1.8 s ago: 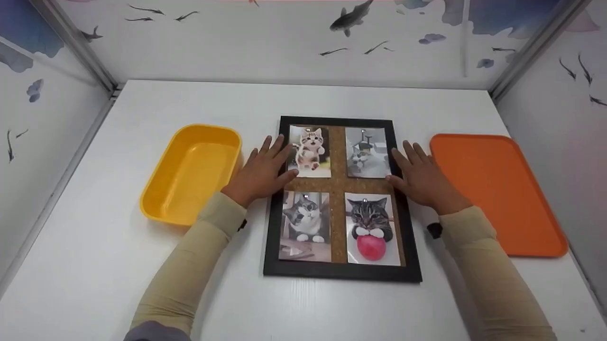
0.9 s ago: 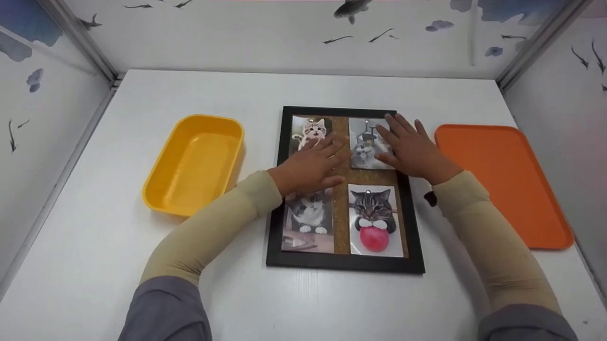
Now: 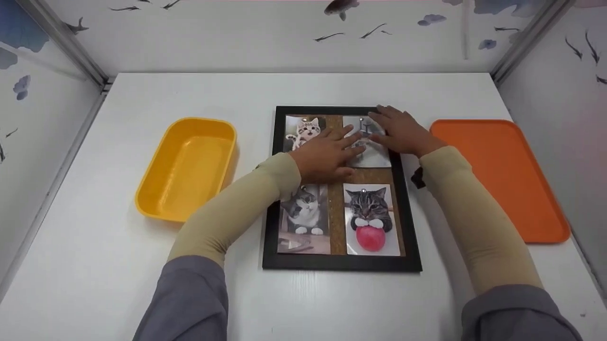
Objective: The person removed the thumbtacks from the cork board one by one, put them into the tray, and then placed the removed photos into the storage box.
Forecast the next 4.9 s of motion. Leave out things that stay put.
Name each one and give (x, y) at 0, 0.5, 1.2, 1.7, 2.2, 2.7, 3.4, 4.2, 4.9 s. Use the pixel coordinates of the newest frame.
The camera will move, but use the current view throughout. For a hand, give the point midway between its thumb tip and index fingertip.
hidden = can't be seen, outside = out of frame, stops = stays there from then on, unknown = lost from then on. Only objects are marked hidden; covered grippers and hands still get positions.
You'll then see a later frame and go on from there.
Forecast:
right hand: (373, 127) (374, 125) (368, 125) (367, 124) (367, 122) (369, 119) (367, 112) (365, 120) (366, 120)

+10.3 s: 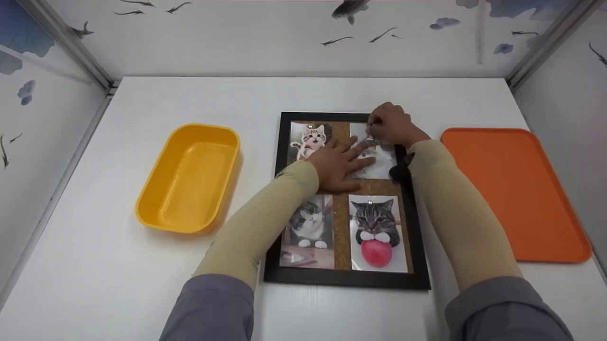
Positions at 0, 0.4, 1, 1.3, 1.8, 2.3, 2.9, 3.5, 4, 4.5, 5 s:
right hand: (374, 130) (374, 131) (376, 132) (376, 132) (376, 133) (378, 133) (388, 138) (401, 145) (417, 149) (437, 157) (459, 163)

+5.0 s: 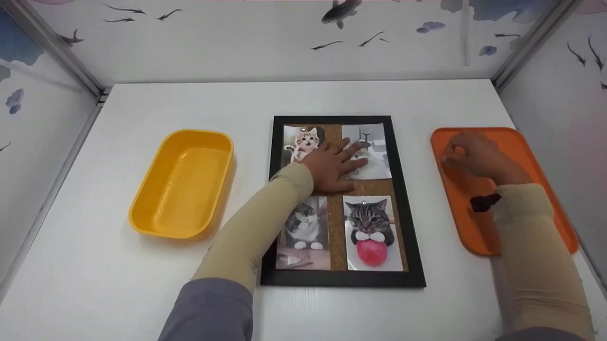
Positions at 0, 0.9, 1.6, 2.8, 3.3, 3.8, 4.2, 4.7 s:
right hand: (449, 162) (476, 175) (475, 177) (472, 176) (461, 166) (441, 157) (420, 148) (402, 143)

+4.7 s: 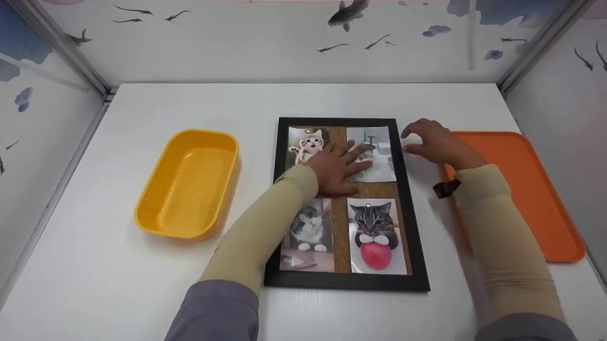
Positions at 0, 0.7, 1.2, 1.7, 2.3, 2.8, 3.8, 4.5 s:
right hand: (407, 147) (393, 143) (391, 141) (390, 140) (377, 137) (384, 131) (385, 141) (386, 143)

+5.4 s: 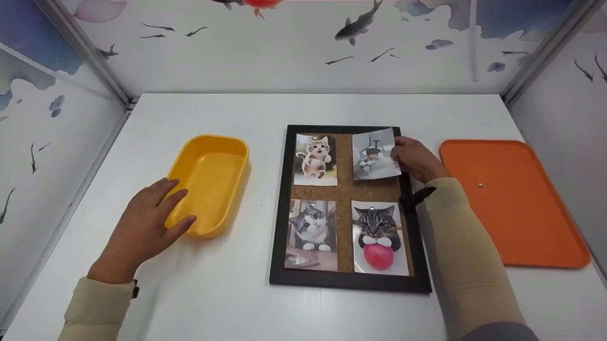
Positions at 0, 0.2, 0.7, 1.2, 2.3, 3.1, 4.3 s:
pale gray photo of a lying cat: (376, 154) (376, 154) (376, 155) (376, 155) (372, 155) (366, 144) (318, 147)
right hand: (391, 151) (391, 151) (391, 151) (391, 152) (389, 148) (386, 139) (340, 140)

